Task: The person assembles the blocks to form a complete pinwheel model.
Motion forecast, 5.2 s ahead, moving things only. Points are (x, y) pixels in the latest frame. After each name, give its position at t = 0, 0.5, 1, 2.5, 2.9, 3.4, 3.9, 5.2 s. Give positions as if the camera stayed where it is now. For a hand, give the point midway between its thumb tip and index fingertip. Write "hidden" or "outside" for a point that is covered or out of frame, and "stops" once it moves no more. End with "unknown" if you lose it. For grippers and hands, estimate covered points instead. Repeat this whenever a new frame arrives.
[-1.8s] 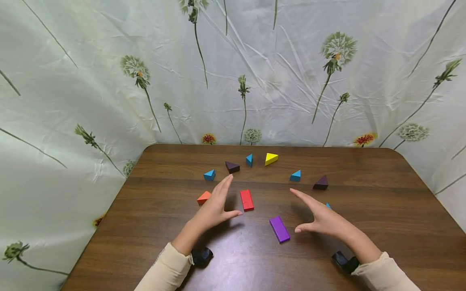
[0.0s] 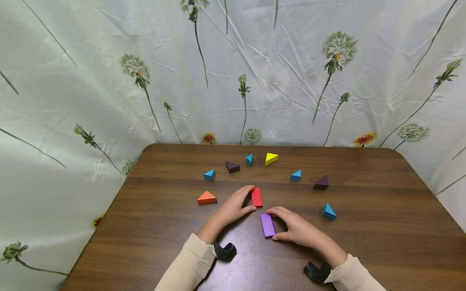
purple rectangular block: (267, 226) (265, 224) (261, 222) (261, 222) (261, 222) (261, 222) (262, 221) (263, 217)
left hand: (254, 198) (254, 196) (257, 198) (258, 200) (258, 200) (258, 207) (259, 210) (260, 207)
right hand: (267, 225) (265, 223) (262, 223) (262, 220) (262, 220) (262, 220) (263, 218) (283, 204)

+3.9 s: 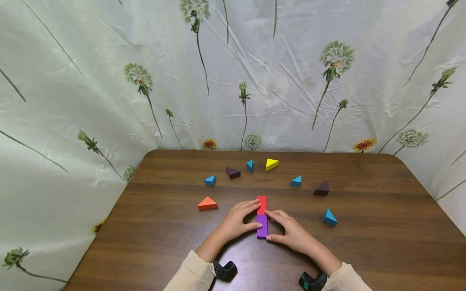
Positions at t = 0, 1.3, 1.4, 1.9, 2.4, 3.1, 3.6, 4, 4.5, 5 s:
blue triangular block: (330, 217) (330, 217) (330, 217) (330, 217) (330, 217) (328, 217) (323, 208) (313, 200) (297, 189) (281, 185)
right hand: (264, 224) (284, 210) (293, 209) (326, 211) (328, 216) (326, 216) (321, 207) (311, 200) (295, 190) (278, 185)

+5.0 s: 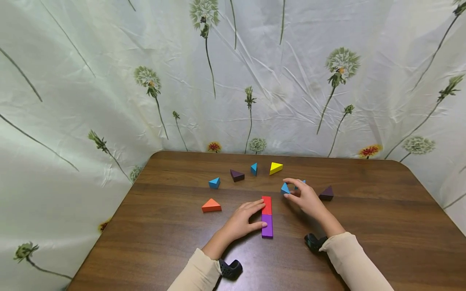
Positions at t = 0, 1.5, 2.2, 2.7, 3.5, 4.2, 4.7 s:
blue triangular block: (285, 188) (271, 190) (266, 190) stops
right hand: (282, 189) (271, 190) (266, 192) (264, 193) (275, 183) (319, 182) (328, 189)

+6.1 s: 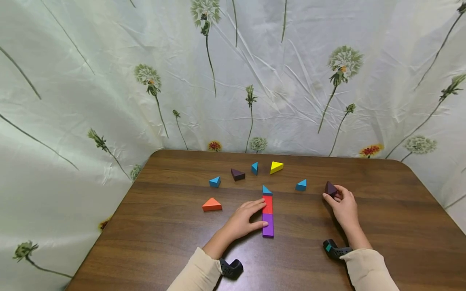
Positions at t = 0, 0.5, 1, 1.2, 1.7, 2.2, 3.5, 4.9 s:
dark purple triangular block: (331, 189) (327, 181) (308, 178) (300, 179) (286, 188) (281, 191) (274, 190) (272, 189)
right hand: (330, 191) (327, 184) (309, 181) (302, 182) (287, 190) (283, 192) (274, 191) (272, 192)

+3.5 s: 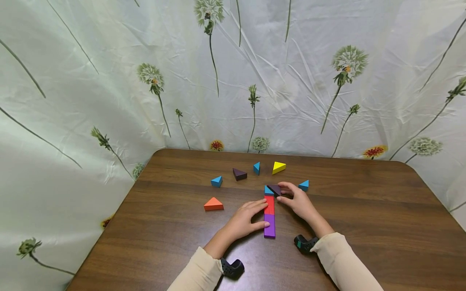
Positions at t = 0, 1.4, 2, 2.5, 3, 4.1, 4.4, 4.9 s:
blue triangular block: (304, 186) (304, 186) (304, 186) (304, 186) (304, 186) (301, 184) (298, 180) (288, 175)
right hand: (276, 191) (274, 192) (279, 184) (294, 179) (302, 181) (303, 183) (300, 179) (289, 174)

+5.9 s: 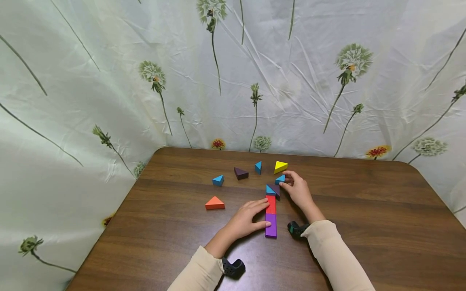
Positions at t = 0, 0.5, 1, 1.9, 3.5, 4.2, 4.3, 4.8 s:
right hand: (280, 179) (281, 181) (282, 179) (276, 178) (272, 180) (278, 167) stops

